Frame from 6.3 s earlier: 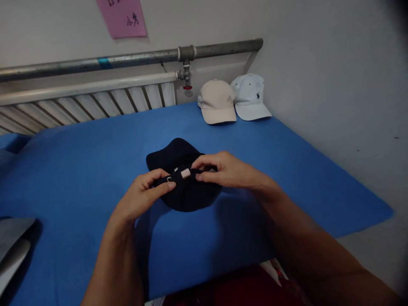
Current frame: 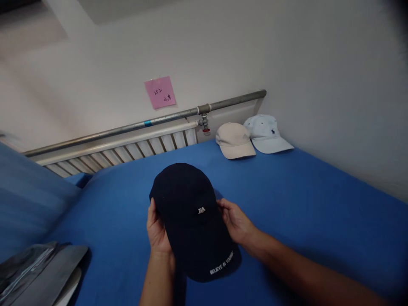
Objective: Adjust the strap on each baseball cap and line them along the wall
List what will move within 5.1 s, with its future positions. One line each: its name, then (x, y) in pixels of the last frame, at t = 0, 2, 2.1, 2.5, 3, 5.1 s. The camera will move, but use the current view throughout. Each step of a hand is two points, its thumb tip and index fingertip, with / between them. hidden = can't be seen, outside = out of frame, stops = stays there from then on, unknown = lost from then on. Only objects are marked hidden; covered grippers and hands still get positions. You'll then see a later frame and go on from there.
navy baseball cap: (193, 219) (207, 231) (202, 230) (186, 218) (170, 210) (205, 147)
right hand: (212, 202)/(213, 202) (239, 172)/(223, 183) (236, 174)/(219, 183) (215, 194)/(209, 202) (204, 219)/(208, 217) (218, 151)/(216, 152)

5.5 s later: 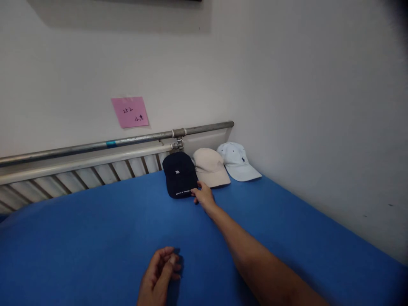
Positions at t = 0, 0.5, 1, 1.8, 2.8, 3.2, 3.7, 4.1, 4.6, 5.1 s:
gray baseball cap: outside outside outside outside (184, 265) (178, 259) (175, 267) (167, 278) stops
left hand: (174, 252)/(175, 250) (177, 253)/(176, 249) (118, 282)/(115, 276) outside (137, 295)/(139, 267) outside/(179, 303) outside outside outside outside
right hand: (192, 190)/(195, 181) (195, 202)/(190, 197) (170, 260)/(167, 258) (174, 268)/(170, 269) (197, 235)/(193, 227) (205, 232)/(207, 235) (198, 291)/(183, 282) outside (175, 297)/(171, 292) (174, 303)/(167, 300)

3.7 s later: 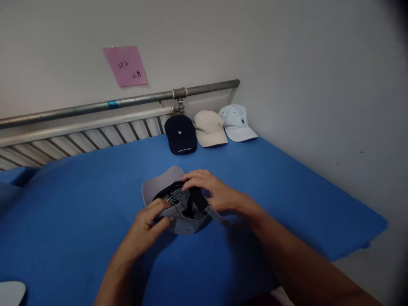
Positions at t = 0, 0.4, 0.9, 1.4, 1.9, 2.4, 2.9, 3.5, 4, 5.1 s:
gray baseball cap: (179, 201) (169, 208) (167, 211) (168, 211) (170, 209) (174, 211) (170, 210) (171, 211) stops
left hand: (171, 216)/(177, 214) (161, 212)/(163, 209) (160, 213)/(162, 208) (159, 209)/(161, 214) (164, 216)/(164, 213) (155, 214)/(156, 209) (161, 218)/(165, 211) (164, 216)/(162, 211) (165, 217)/(164, 215) (169, 220)/(168, 218)
right hand: (195, 199)/(184, 194) (188, 218)/(182, 222) (179, 201)/(176, 200) (178, 204)/(173, 202) (174, 210)/(171, 209) (198, 174)/(193, 177) (173, 205)/(175, 208) (173, 209)/(175, 210) (175, 214)/(177, 216) (178, 217)/(181, 219)

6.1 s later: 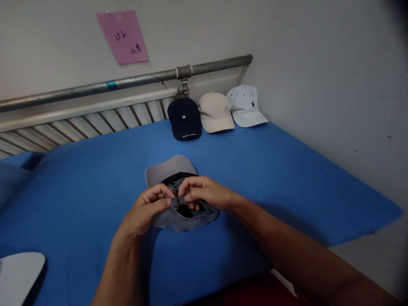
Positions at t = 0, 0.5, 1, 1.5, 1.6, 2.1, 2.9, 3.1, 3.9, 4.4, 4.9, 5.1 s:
left hand: (174, 199)/(172, 199) (176, 200)/(173, 200) (176, 199)/(173, 200) (174, 205)/(175, 204) (175, 204)/(175, 201) (178, 200)/(176, 200) (181, 201)/(178, 202) (180, 207)/(179, 200) (180, 208)/(178, 199) (181, 207)/(178, 199) (181, 210)/(179, 199) (183, 207)/(182, 197)

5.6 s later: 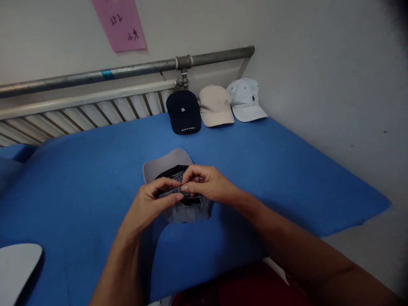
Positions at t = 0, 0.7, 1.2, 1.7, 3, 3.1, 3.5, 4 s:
left hand: (184, 195)/(183, 185) (180, 192)/(176, 186) (172, 190)/(167, 188) (177, 187)/(171, 193) (174, 195)/(179, 195) (175, 195)/(179, 194) (175, 198)/(180, 190) (167, 184)/(171, 190)
right hand: (180, 189)/(184, 185) (181, 195)/(181, 189) (179, 196)/(174, 186) (179, 193)/(173, 187) (186, 192)/(180, 184) (187, 189)/(183, 183) (187, 185)/(185, 183) (179, 200)/(170, 191)

